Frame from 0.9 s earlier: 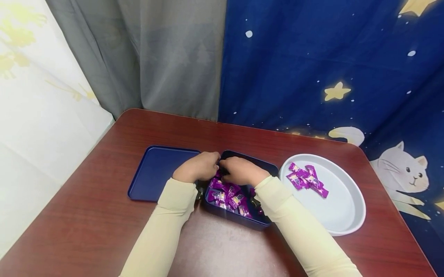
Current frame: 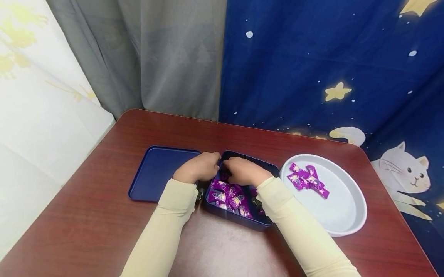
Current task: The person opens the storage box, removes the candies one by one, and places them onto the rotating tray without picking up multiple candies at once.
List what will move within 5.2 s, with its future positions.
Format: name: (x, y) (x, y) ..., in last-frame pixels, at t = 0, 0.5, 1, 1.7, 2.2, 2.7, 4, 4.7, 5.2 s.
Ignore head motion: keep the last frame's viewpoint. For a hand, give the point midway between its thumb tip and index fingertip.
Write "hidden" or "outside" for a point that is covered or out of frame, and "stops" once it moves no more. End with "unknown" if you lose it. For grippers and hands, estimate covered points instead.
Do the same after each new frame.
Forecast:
purple wrapped candy: (225, 175) (231, 175) (242, 170) (263, 165) (292, 166) (303, 173) (307, 182) (310, 186) (311, 189)
right hand: (224, 177) (229, 175) (238, 172) (260, 168) (289, 169) (302, 177) (307, 186) stops

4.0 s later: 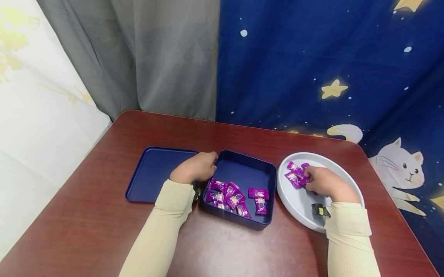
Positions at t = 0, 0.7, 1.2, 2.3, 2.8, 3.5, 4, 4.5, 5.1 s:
purple wrapped candy: (305, 180) (307, 185) (309, 187) hidden hidden (312, 191) stops
purple wrapped candy: (258, 194) (258, 194) (258, 194) (258, 194) (258, 194) (258, 194) (253, 192) (248, 191) (247, 186)
right hand: (304, 184) (305, 188) (305, 185) (288, 180) (266, 175) (245, 182) (246, 191) (245, 190) (244, 188)

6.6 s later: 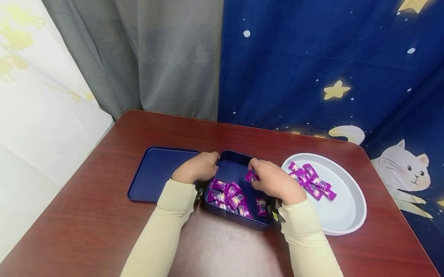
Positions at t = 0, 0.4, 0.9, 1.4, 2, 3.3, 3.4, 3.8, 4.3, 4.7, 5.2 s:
purple wrapped candy: (252, 177) (268, 175) (297, 171) (308, 170) (309, 171) hidden hidden hidden (320, 184) stops
right hand: (248, 178) (264, 175) (292, 174) (302, 175) (303, 176) (277, 168) (271, 169) (244, 174) (224, 184) (218, 186) (214, 187)

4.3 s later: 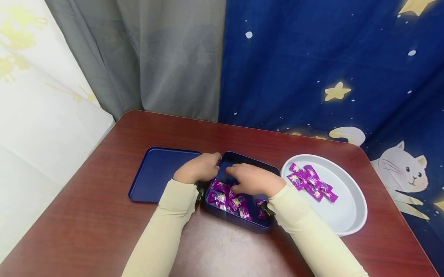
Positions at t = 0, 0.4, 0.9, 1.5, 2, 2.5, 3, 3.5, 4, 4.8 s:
purple wrapped candy: (221, 187) (221, 187) (219, 186) (224, 187) (227, 186) (232, 181) (245, 166) (271, 162) (295, 165) (316, 169)
right hand: (225, 184) (219, 187) (215, 188) (219, 187) (226, 185) (228, 182) (242, 168) (268, 165) (292, 167) (311, 172)

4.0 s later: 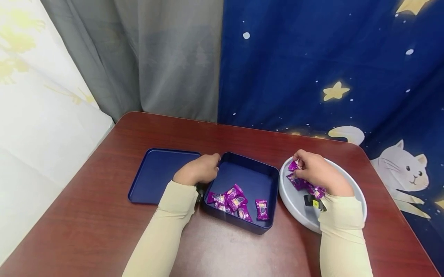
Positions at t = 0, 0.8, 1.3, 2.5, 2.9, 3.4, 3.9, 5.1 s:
purple wrapped candy: (294, 165) (315, 169) (317, 175) (319, 178) stops
right hand: (291, 167) (311, 171) (311, 174) (306, 166) (289, 165) (267, 166) (240, 174) (224, 192)

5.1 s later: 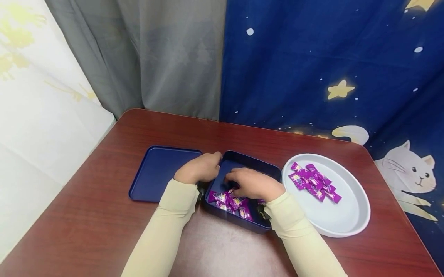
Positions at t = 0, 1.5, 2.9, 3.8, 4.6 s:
purple wrapped candy: (233, 191) (235, 185) (249, 175) (279, 166) (307, 172)
right hand: (225, 191) (232, 186) (244, 173) (274, 167) (304, 174)

